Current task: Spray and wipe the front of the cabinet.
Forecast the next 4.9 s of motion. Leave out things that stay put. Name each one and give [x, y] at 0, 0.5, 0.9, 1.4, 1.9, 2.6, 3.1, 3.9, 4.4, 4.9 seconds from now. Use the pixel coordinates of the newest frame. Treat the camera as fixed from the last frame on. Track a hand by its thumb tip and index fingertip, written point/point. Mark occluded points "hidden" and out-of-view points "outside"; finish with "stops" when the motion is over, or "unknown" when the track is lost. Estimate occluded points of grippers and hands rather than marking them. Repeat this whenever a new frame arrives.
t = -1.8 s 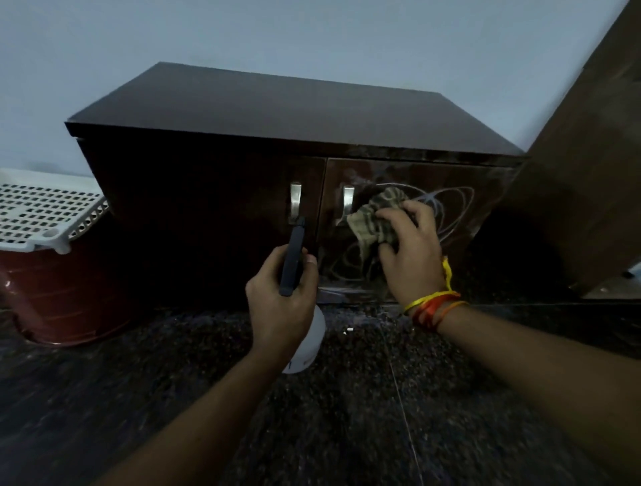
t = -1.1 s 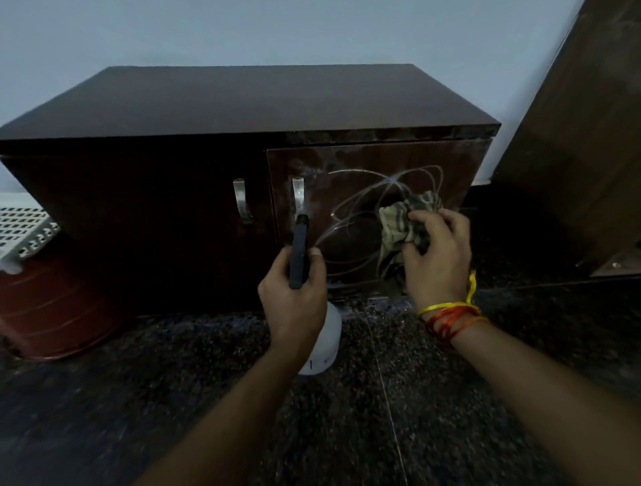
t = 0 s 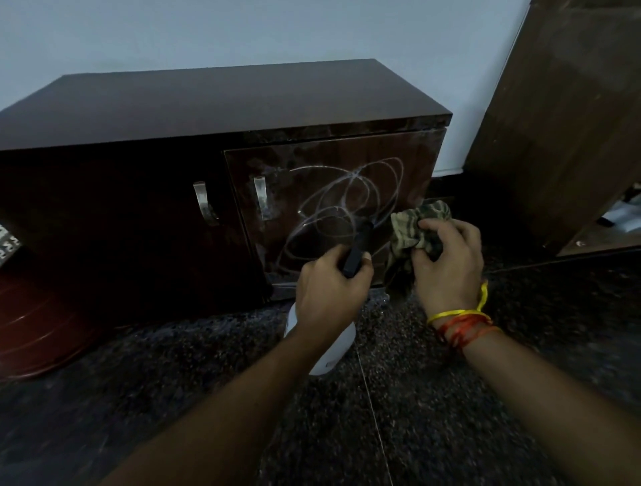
white spray bottle with black trigger: [333, 341] [304, 369] [257, 383] [196, 390] [199, 399] [335, 323] [335, 308] [277, 278] [254, 279] [233, 285]
striped olive cloth: [411, 235] [399, 244] [387, 245] [380, 248] [391, 254] [419, 238] [406, 190] [335, 156] [320, 153] [288, 153]
left hand: [367, 253]/[359, 274] [347, 292]/[337, 311] [311, 321]/[304, 327] [270, 337]/[258, 331] [280, 352]/[275, 336] [359, 240]/[354, 256] [348, 221]/[351, 227] [268, 195]/[274, 201] [248, 196]/[252, 196] [225, 205]/[230, 205]
right hand: [421, 249]/[421, 222] [409, 252]/[408, 226] [398, 249]/[396, 225] [391, 249]/[391, 225] [405, 253]/[403, 229] [431, 246]/[433, 220] [421, 201]/[426, 170] [310, 191]/[296, 137] [299, 187]/[277, 135] [267, 181]/[234, 143]

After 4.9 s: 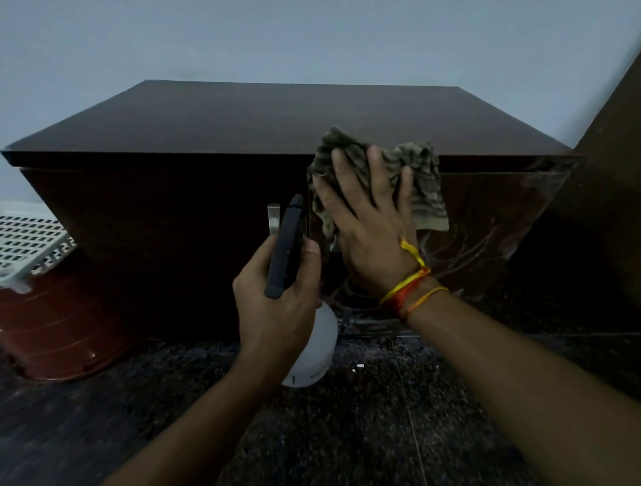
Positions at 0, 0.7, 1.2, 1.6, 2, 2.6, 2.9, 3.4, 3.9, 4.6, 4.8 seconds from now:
white spray bottle with black trigger: [316, 341] [323, 354] [353, 346] [366, 346] [363, 347] [360, 352] [351, 355] [322, 353] [316, 358] [307, 364] [293, 370]
striped olive cloth: [379, 182] [408, 182] [466, 192] [491, 191] [529, 205] [483, 216] [424, 228] [399, 231] [402, 234] [367, 220] [362, 229]
left hand: [313, 239]/[325, 243] [327, 254]/[331, 263] [352, 253]/[353, 255] [364, 256]/[363, 255] [363, 262]/[359, 256] [360, 268]/[361, 265] [350, 267]/[352, 262] [326, 259]/[326, 253] [327, 254]/[332, 253] [315, 253]/[317, 250] [304, 253]/[303, 253]
right hand: [346, 211]/[321, 166] [387, 210]/[355, 168] [432, 225]/[424, 169] [456, 225]/[455, 168] [492, 228]/[520, 173] [441, 238]/[459, 182] [392, 259]/[379, 216] [374, 261]/[353, 231] [378, 261]/[355, 233] [323, 238]/[320, 224] [323, 251]/[324, 242]

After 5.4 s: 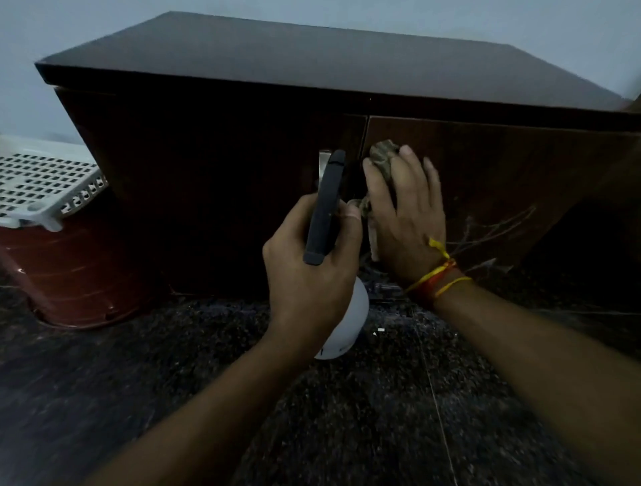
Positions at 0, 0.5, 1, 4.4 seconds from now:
white spray bottle with black trigger: [348, 316] [336, 316] [344, 325] [368, 333]
striped olive cloth: [386, 175] [383, 223] [371, 232] [453, 272]
left hand: [360, 205]/[364, 204] [336, 209]/[339, 220] [351, 225]/[353, 235] [373, 254]/[370, 251]
right hand: [374, 191]/[376, 158] [365, 249]/[371, 211] [352, 253]/[347, 228] [472, 261]/[501, 267]

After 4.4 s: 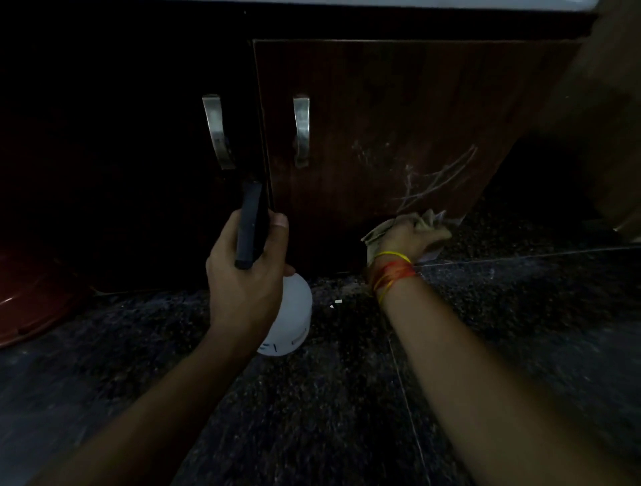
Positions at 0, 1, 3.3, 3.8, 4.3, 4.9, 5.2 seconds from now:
white spray bottle with black trigger: [287, 313] [304, 309] [308, 313] [307, 313] [301, 313] [278, 320] [253, 327]
striped olive cloth: [404, 230] [419, 154] hidden hidden [395, 259] [378, 161] [297, 123]
left hand: [282, 218]/[284, 216] [297, 217]/[297, 217] [302, 221]/[305, 225] [304, 220]/[306, 223] [299, 226]/[299, 222] [276, 221]/[277, 215] [243, 218]/[251, 219]
right hand: [422, 216]/[452, 218] [383, 165]/[419, 109] unknown

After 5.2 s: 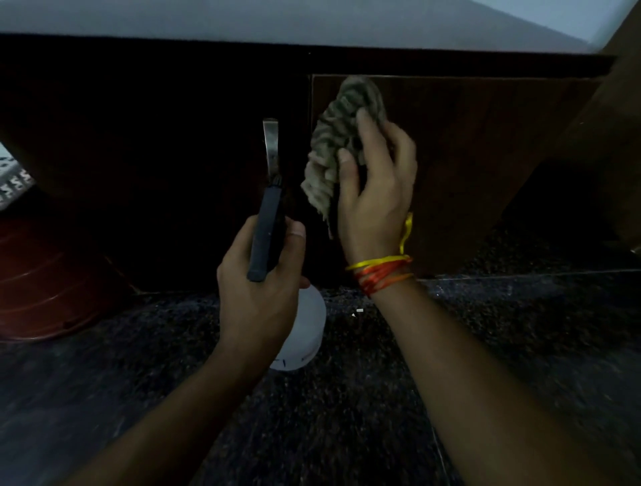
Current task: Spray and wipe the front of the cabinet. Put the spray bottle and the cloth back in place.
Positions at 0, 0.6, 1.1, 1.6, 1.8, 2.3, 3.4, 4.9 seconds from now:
white spray bottle with black trigger: [302, 325] [271, 323] [231, 322] [230, 322] [225, 320] [229, 321] [7, 229] outside
striped olive cloth: [340, 145] [330, 179] [279, 169] [269, 180] [269, 193] [274, 204] [173, 247] outside
left hand: [299, 227]/[301, 228] [266, 216]/[267, 213] [216, 204]/[215, 206] [214, 205]/[215, 209] [210, 206]/[207, 207] [217, 211]/[218, 207] outside outside
right hand: [349, 147]/[366, 111] [336, 188]/[346, 163] [274, 160]/[296, 141] [264, 176]/[280, 158] [266, 177]/[283, 161] [269, 187]/[286, 170] [174, 215]/[185, 175] outside

